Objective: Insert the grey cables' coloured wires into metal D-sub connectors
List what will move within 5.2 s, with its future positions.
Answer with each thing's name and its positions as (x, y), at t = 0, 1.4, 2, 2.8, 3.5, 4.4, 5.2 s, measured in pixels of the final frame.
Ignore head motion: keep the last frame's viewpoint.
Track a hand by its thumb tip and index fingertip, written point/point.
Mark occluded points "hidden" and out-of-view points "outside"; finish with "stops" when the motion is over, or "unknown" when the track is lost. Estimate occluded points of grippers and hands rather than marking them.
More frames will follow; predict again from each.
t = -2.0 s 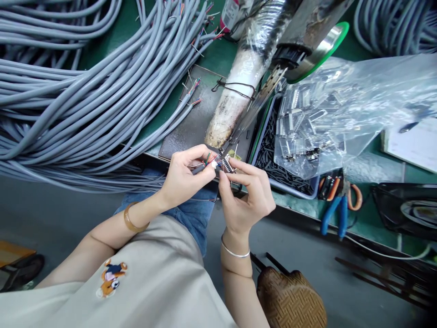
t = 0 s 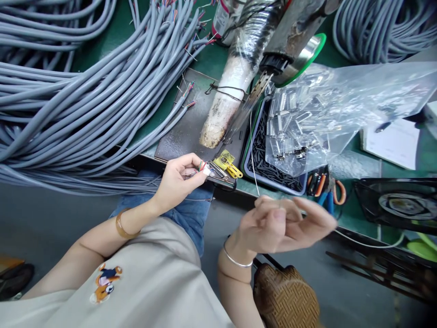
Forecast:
metal D-sub connector: (218, 170) (219, 160) (218, 161) (218, 160) (217, 162) (218, 158) (220, 169)
left hand: (213, 173)/(203, 175) (208, 164)/(207, 169) (210, 163)/(207, 167) (212, 165)/(208, 167) (209, 167)/(206, 171) (209, 161)/(209, 166) (210, 178)/(208, 170)
right hand: (270, 201)/(286, 195) (221, 174)/(222, 176) (220, 172)/(221, 176) (221, 170)/(222, 174) (219, 174)/(221, 177) (220, 167)/(221, 171) (220, 180)/(223, 185)

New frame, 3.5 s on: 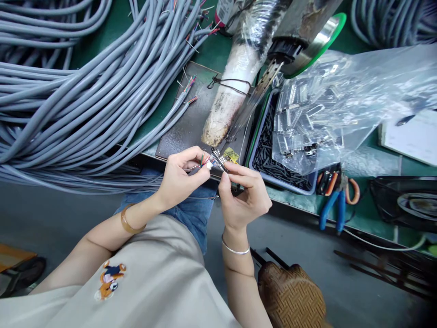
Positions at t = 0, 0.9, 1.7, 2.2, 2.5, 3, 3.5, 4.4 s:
grey cable with coloured wires: (194, 170) (198, 166) (194, 178) (188, 192) (191, 195) (191, 194) (195, 194) (189, 185)
metal D-sub connector: (220, 160) (220, 157) (223, 168) (217, 200) (217, 204) (212, 186) (215, 194) (213, 191)
thin solder wire: hidden hidden hidden (258, 189) (234, 166) (231, 165) (249, 167) (248, 170)
left hand: (211, 167)/(208, 170) (211, 159)/(211, 165) (212, 178)/(210, 169) (205, 203)/(203, 195) (204, 205)/(204, 197) (204, 195)/(207, 194) (206, 197)/(207, 198) (207, 190)/(197, 187)
right hand: (222, 173)/(223, 177) (223, 166)/(224, 171) (223, 180)/(226, 185) (279, 232)/(259, 223) (218, 195)/(213, 192) (209, 201)/(203, 195) (223, 198)/(217, 197) (244, 198)/(244, 197)

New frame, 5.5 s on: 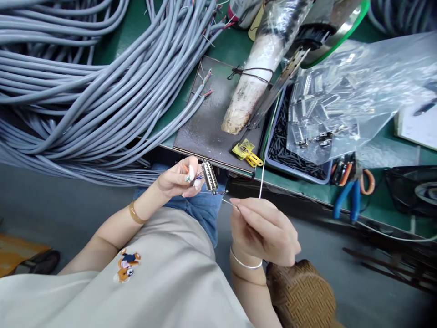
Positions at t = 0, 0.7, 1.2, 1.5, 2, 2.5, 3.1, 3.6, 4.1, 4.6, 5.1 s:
grey cable with coloured wires: (188, 179) (205, 172) (212, 166) (215, 159) (217, 153) (217, 154) (216, 155) (217, 154) (215, 155) (212, 165) (208, 172)
metal D-sub connector: (210, 176) (228, 167) (234, 158) (240, 151) (243, 145) (245, 144) (239, 146) (240, 145) (238, 147) (239, 155) (236, 164)
thin solder wire: (264, 164) (254, 149) (261, 145) hidden hidden hidden hidden hidden hidden (263, 141) (259, 159)
left hand: (194, 181)/(185, 178) (224, 173)/(213, 172) (233, 165)/(218, 165) (234, 157)/(224, 157) (236, 147)/(227, 150) (238, 148)/(229, 150) (240, 151)/(229, 151) (236, 148)/(228, 151) (230, 153)/(227, 153) (225, 171)/(223, 163) (220, 180)/(219, 174)
right hand: (228, 206)/(232, 213) (231, 176)/(234, 179) (236, 172)/(237, 174) (241, 165)/(242, 168) (244, 157)/(246, 159) (243, 156)/(245, 157) (241, 159)/(244, 162) (240, 157)/(242, 158) (237, 160)/(238, 163) (256, 163)/(257, 167) (243, 184)/(249, 186)

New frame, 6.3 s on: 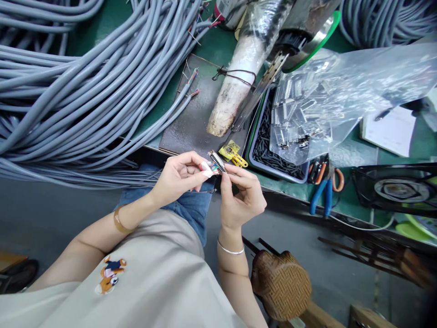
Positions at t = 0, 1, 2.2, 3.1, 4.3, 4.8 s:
grey cable with coloured wires: (195, 171) (202, 154) stops
metal D-sub connector: (218, 162) (225, 147) (224, 146) stops
left hand: (215, 174)/(204, 172) (223, 153)/(211, 153) (216, 152)/(210, 153) stops
right hand: (221, 175)/(224, 177) (227, 161)/(228, 164) (225, 157)/(227, 160) (223, 156)/(226, 159) (224, 153)/(226, 155) (223, 153)/(225, 156)

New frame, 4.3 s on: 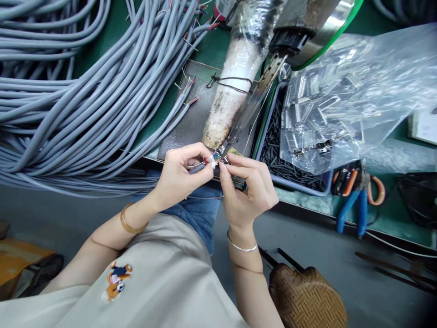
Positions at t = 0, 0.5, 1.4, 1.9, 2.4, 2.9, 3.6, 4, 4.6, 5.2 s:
grey cable with coloured wires: (197, 168) (197, 166) (195, 164) (196, 167) (197, 167) (196, 166) (195, 167) (196, 168) (195, 179) (190, 192)
metal D-sub connector: (223, 157) (222, 155) (221, 157) (220, 161) (221, 158) (222, 157) (222, 157) (221, 158) (223, 170) (223, 194)
thin solder wire: hidden hidden hidden (261, 167) (257, 152) (254, 139) (250, 141) (251, 142) (248, 150) (246, 153)
left hand: (214, 165)/(211, 167) (213, 164)/(208, 166) (218, 165)/(209, 163) (224, 170)/(207, 169) (215, 166)/(211, 167) (213, 162)/(209, 166) (215, 163)/(210, 165) (214, 165)/(211, 168) (216, 176)/(212, 177) (209, 197)/(205, 186)
right hand: (221, 165)/(221, 168) (220, 165)/(221, 169) (220, 168)/(223, 174) (273, 197)/(296, 191) (221, 171)/(222, 175) (222, 169)/(223, 172) (221, 170)/(224, 174) (221, 170)/(223, 174) (224, 184)/(228, 188) (227, 185)/(232, 192)

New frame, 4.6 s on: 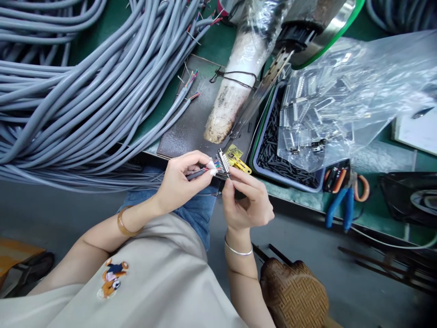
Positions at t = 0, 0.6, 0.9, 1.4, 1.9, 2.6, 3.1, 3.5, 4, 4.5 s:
grey cable with coloured wires: (196, 174) (192, 187) (190, 192) (190, 189) (190, 188) (189, 189) (190, 186) (190, 176) (195, 164) (196, 161)
metal D-sub connector: (224, 165) (224, 189) (224, 192) (220, 188) (219, 178) (218, 179) (216, 177) (215, 169) (221, 156) (225, 152)
thin solder wire: (250, 146) (248, 149) (245, 147) (245, 150) (268, 184) (250, 170) (242, 165) (238, 163) hidden hidden
left hand: (217, 171)/(213, 172) (212, 191)/(207, 180) (207, 202)/(208, 201) (207, 194)/(207, 191) (200, 192)/(206, 195) (213, 191)/(205, 189) (213, 195)/(202, 187) (213, 178)/(197, 176) (217, 163)/(205, 163) (219, 159)/(209, 161)
right hand: (225, 180)/(229, 183) (228, 180)/(232, 187) (228, 179)/(232, 187) (224, 177)/(230, 183) (263, 242)/(245, 223) (229, 188)/(225, 193) (221, 184)/(219, 173) (239, 188)/(244, 186) (225, 169)/(225, 174) (225, 167)/(225, 170)

